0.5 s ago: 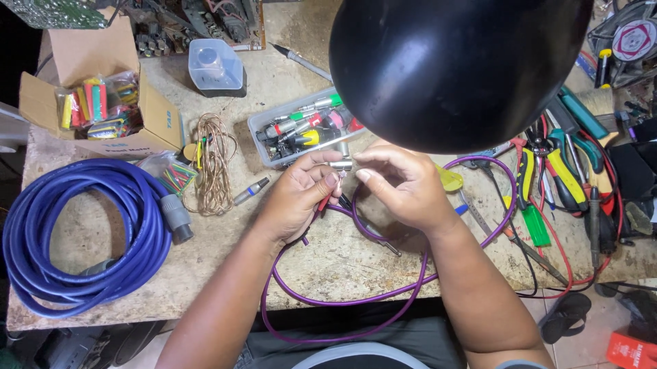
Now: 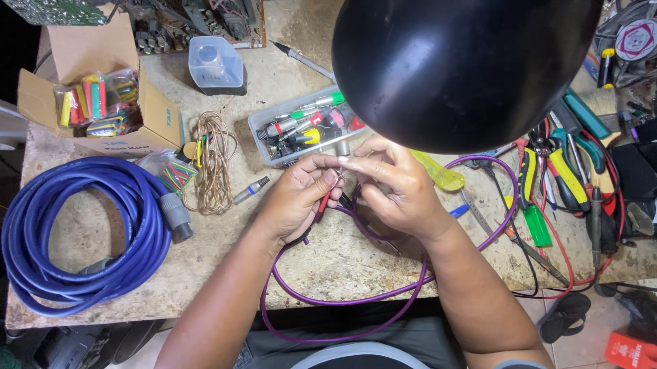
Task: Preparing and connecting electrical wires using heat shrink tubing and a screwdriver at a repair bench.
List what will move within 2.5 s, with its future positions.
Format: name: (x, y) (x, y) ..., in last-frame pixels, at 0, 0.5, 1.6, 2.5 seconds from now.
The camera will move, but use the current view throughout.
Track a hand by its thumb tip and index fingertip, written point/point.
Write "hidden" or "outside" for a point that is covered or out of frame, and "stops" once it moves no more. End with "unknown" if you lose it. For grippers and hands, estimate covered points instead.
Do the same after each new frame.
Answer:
right hand: (365, 177)/(343, 162) (355, 176)/(345, 163) (351, 170)/(351, 169) (354, 175)/(353, 157)

